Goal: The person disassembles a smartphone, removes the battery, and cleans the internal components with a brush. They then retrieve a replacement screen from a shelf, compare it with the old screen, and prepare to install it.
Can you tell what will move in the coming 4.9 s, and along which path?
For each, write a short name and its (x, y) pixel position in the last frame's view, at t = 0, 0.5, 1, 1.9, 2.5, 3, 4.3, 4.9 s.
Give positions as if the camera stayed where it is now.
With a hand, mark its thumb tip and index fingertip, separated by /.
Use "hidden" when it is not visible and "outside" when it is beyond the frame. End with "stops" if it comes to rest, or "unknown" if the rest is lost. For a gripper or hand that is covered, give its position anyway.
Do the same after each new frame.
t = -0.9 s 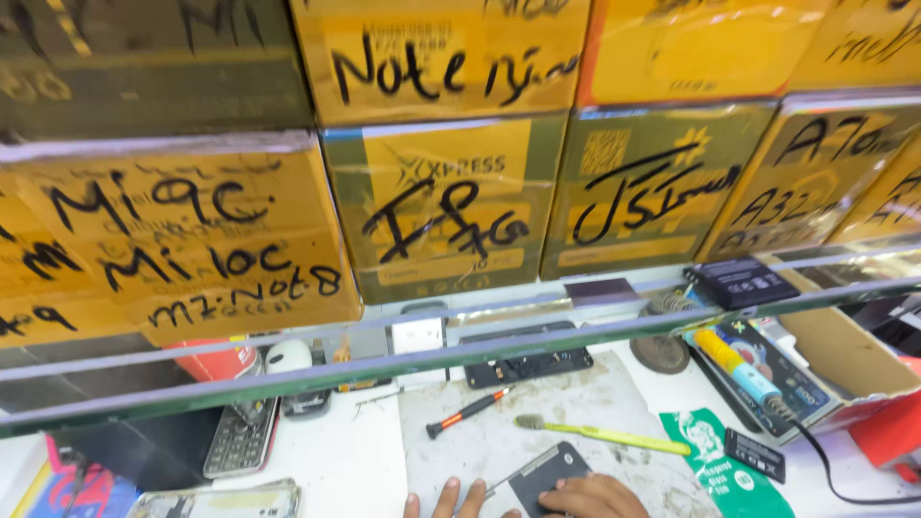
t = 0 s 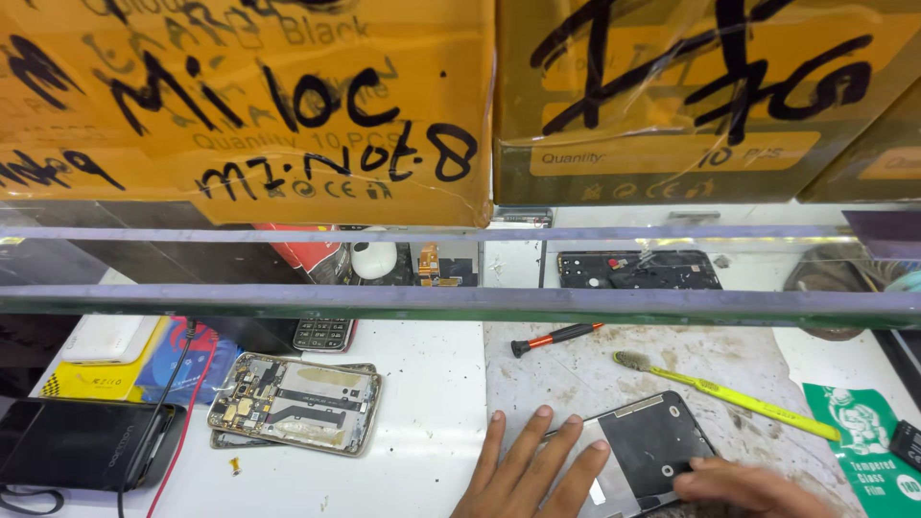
phone screen with orange flex cable: (448, 268) (448, 268) (448, 268) (448, 268) (508, 356) (568, 442) (577, 468) (572, 467)
left hand: (580, 498)/(584, 444) (584, 500)/(590, 464) (601, 506)/(609, 469) (611, 504)/(605, 478) (600, 489)/(605, 452) (517, 464)/(529, 472) (524, 476)/(528, 491) (521, 478)/(528, 491)
right hand: (717, 506)/(697, 481) (679, 490)/(664, 448) (651, 503)/(636, 461) (578, 341)/(539, 300) (478, 270)/(421, 192) (579, 479)/(607, 399) (597, 503)/(617, 426) (588, 505)/(613, 422)

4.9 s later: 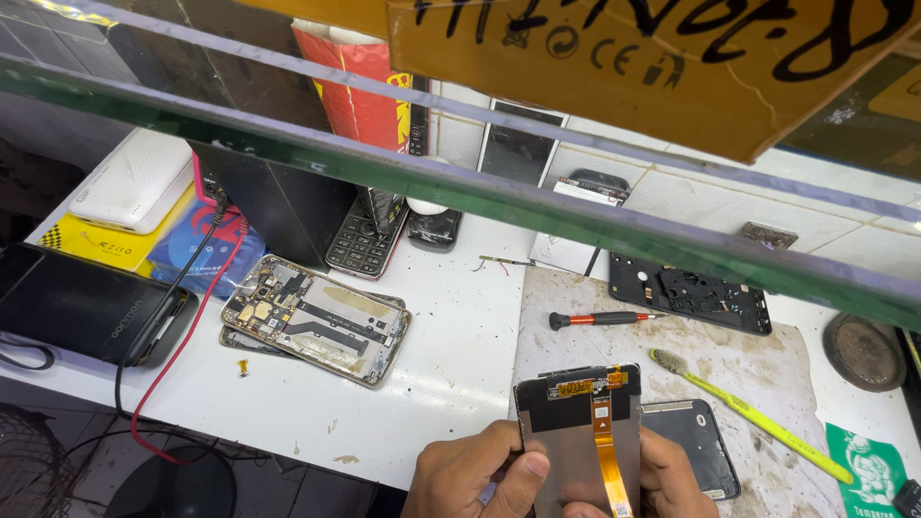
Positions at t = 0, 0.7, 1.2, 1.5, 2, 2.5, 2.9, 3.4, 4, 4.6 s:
phone screen with orange flex cable: (580, 450) (582, 445) (578, 447) (579, 455) (577, 456) (576, 457) (577, 459) (578, 458) (583, 446) (562, 441)
left hand: (535, 451)/(532, 463) (535, 447)/(534, 460) (534, 449)/(532, 464) (534, 456)/(533, 466) (537, 462)/(538, 469) (537, 464)/(537, 473) (536, 462)/(538, 476) (538, 460)/(538, 470) (537, 451)/(555, 422) (499, 468)/(455, 393)
right hand: (576, 486)/(617, 416) (578, 484)/(611, 410) (568, 480)/(608, 411) (596, 499)/(623, 425) outside/(628, 423) outside/(623, 429) outside/(622, 427) outside/(628, 428) (620, 514)/(650, 407) (643, 493)/(696, 408)

